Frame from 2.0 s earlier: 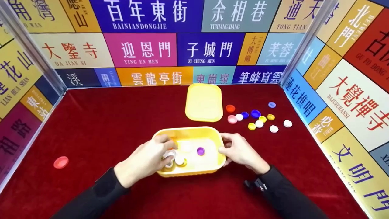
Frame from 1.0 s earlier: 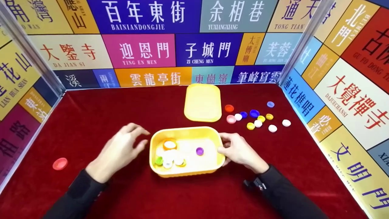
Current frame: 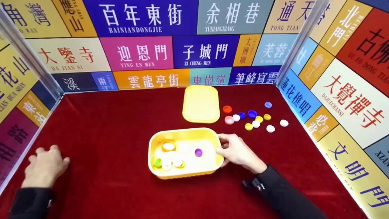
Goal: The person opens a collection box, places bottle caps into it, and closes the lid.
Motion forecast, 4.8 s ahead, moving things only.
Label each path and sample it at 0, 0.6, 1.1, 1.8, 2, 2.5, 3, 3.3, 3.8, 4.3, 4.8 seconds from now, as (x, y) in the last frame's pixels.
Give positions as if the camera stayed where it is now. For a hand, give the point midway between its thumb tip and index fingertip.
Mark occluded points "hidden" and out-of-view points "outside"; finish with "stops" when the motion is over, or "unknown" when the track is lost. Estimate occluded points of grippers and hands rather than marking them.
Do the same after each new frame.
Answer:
coral pink bottle cap: hidden hidden hidden (146, 134) (165, 137) (188, 154) (191, 162) stops
left hand: (67, 152) (70, 161) (87, 147) (153, 130) (171, 135) (194, 151) (198, 156) (198, 155) (178, 140) (159, 142) (160, 142)

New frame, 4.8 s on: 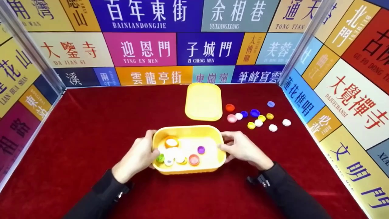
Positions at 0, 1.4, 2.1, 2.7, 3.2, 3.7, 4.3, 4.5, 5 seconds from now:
red bottle cap: (230, 108) (230, 106) (222, 109) (205, 134) (206, 159) stops
right hand: (220, 138) (231, 103) (222, 106) (205, 133) (205, 139) (226, 114) (232, 117) stops

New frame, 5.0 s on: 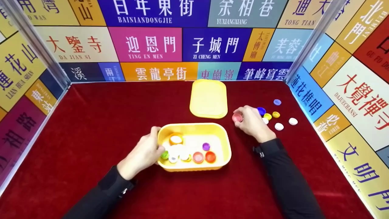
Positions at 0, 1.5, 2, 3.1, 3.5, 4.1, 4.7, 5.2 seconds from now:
light pink bottle cap: (237, 117) (215, 146) stops
white bottle cap: (245, 115) (245, 115) hidden (245, 119) (244, 120) (238, 116) (219, 124) (211, 132)
right hand: (239, 115) (215, 139) (224, 117) (244, 116) (244, 118) (239, 114) (219, 122) (212, 132)

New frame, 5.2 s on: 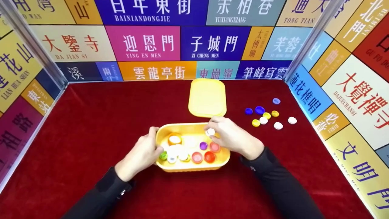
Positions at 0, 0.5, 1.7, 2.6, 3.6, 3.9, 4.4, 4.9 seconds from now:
white bottle cap: (210, 131) (206, 138) stops
small dark blue bottle cap: (249, 111) (249, 111) hidden (249, 111) (241, 112) (235, 114) (213, 126) (198, 147)
right hand: (211, 132) (211, 132) (232, 107) (248, 108) (242, 110) (236, 111) (214, 124) (200, 143)

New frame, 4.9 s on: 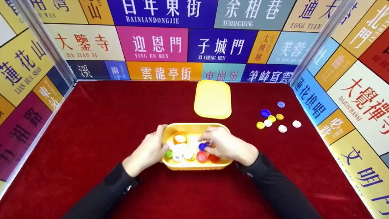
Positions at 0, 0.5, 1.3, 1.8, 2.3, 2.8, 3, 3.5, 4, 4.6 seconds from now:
large dark blue bottle cap: (265, 113) (265, 113) (265, 113) (265, 113) (265, 113) (264, 111) (262, 111) (253, 111) (233, 113) (211, 129)
right hand: (205, 143) (207, 140) (224, 117) (246, 106) (263, 107) (264, 109) (262, 108) (252, 107) (233, 111) (211, 127)

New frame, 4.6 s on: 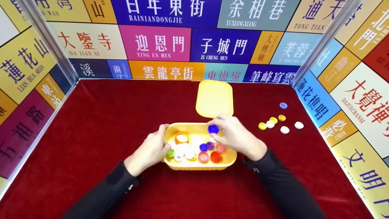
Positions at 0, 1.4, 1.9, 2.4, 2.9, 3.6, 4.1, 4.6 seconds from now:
large dark blue bottle cap: (213, 129) (207, 137) stops
yellow bottle cap: (263, 126) (263, 126) (263, 126) (263, 126) (263, 126) (262, 126) (256, 122) (237, 123)
right hand: (213, 127) (212, 128) (225, 118) (252, 113) (258, 121) (262, 123) (255, 119) (237, 121)

